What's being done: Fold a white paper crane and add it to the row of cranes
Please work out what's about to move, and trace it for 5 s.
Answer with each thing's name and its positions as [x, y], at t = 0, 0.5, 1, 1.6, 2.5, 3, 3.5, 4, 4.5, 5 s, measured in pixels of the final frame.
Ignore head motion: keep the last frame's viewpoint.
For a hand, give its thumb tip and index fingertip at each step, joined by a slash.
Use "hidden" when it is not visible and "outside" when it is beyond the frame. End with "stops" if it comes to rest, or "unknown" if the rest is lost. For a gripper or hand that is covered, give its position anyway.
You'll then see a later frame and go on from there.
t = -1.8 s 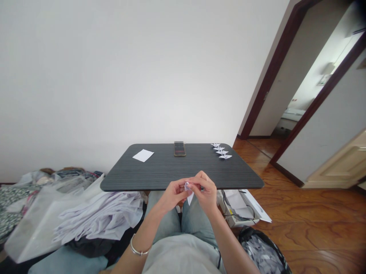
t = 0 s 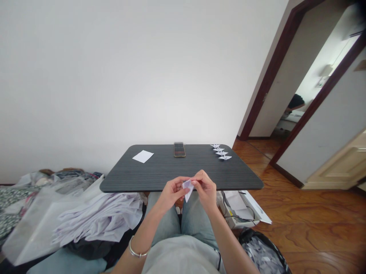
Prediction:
partly folded white origami paper: [188, 190] [188, 190] [184, 183] [186, 185] [186, 186] [185, 185] [186, 183] [187, 184] [191, 182] [196, 185]
left hand: [192, 190]/[192, 181] [192, 191]/[193, 182] [188, 184]/[188, 175] [189, 188]/[188, 175] [185, 183]/[187, 179] [185, 181]/[185, 181] [188, 187]/[186, 175] [186, 184]/[186, 174] [188, 184]/[186, 175] [192, 188]/[191, 179]

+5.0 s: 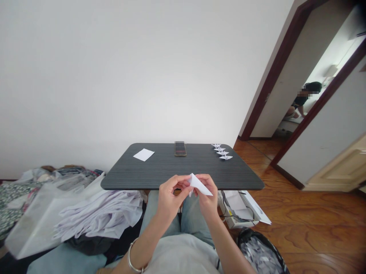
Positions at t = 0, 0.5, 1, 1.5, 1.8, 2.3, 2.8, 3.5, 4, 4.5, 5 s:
partly folded white origami paper: [197, 184] [189, 183] [189, 184] [187, 182] [187, 182] [189, 181] [189, 183] [189, 184] [190, 184] [188, 182] [186, 185]
left hand: [192, 187]/[192, 179] [188, 183]/[187, 176] [189, 184]/[188, 177] [186, 181]/[186, 176] stops
right hand: [194, 185]/[196, 180] [194, 181]/[192, 179] [192, 180]/[192, 179] [195, 180]/[196, 178] [191, 183]/[187, 182] [190, 181]/[190, 185] [190, 183]/[191, 188] [188, 186]/[188, 185] [187, 185]/[192, 186] [188, 182]/[189, 179] [187, 181]/[189, 181]

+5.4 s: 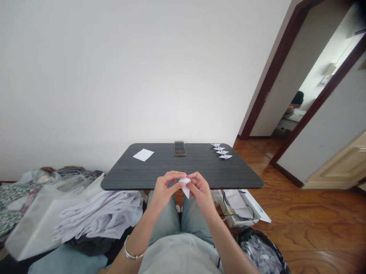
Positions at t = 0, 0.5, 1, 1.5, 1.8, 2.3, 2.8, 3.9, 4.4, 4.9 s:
partly folded white origami paper: [185, 186] [185, 187] [184, 189] [184, 191] [184, 188] [185, 186] [185, 184] [179, 177] [182, 182] [181, 181]
left hand: [184, 184]/[186, 178] [184, 180]/[187, 178] [186, 181]/[188, 179] [186, 181]/[187, 179] [182, 176]/[184, 174] [184, 182]/[184, 179] [182, 181]/[183, 181] [179, 177]/[176, 170] [181, 179]/[178, 177] [179, 177]/[178, 175]

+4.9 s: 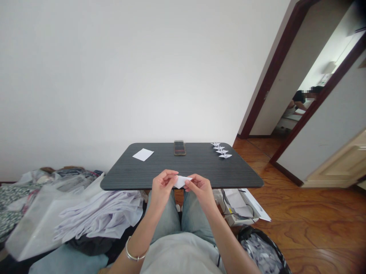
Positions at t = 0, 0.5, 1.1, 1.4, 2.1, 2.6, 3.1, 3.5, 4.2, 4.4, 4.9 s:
left hand: [179, 177]/[178, 175] [185, 183]/[182, 178] [184, 181]/[180, 178] [183, 179]/[181, 181] [185, 180]/[183, 178] [183, 179]/[183, 180] [181, 176]/[180, 178] [175, 171]/[179, 180] [180, 177]/[178, 178] [176, 174]/[177, 174] [182, 180]/[179, 175]
right hand: [186, 181]/[185, 181] [189, 180]/[188, 178] [187, 181]/[189, 181] [189, 178]/[191, 178] [188, 177]/[189, 185] [186, 181]/[188, 187] [183, 183]/[186, 190] [183, 184]/[185, 190] [185, 182]/[186, 189] stops

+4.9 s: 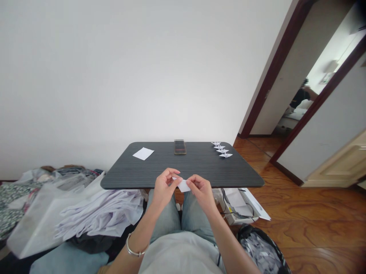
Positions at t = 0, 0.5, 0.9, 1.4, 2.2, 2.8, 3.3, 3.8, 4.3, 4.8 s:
left hand: [182, 179]/[179, 174] [181, 177]/[180, 171] [180, 177]/[179, 169] [179, 177]/[176, 168] [186, 186]/[181, 172] [178, 176]/[177, 183] [182, 178]/[180, 182] [173, 172]/[179, 181] [174, 174]/[175, 172] [176, 174]/[174, 175]
right hand: [187, 181]/[188, 187] [187, 181]/[189, 187] [186, 182]/[188, 187] [188, 180]/[189, 186] [187, 179]/[189, 185] [184, 182]/[185, 186] [180, 185]/[184, 190] [183, 181]/[180, 192] [185, 183]/[190, 191] [185, 183]/[189, 190]

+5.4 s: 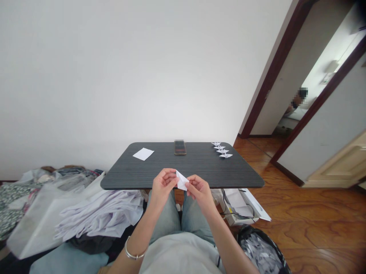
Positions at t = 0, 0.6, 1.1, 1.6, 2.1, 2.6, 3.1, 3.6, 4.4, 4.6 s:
left hand: [180, 178]/[176, 172] [181, 179]/[182, 174] [181, 178]/[183, 175] [180, 178]/[180, 175] [178, 175]/[178, 175] [183, 182]/[178, 175] [183, 179]/[180, 182] [184, 186]/[184, 185] [183, 183]/[182, 181] [183, 183]/[181, 180]

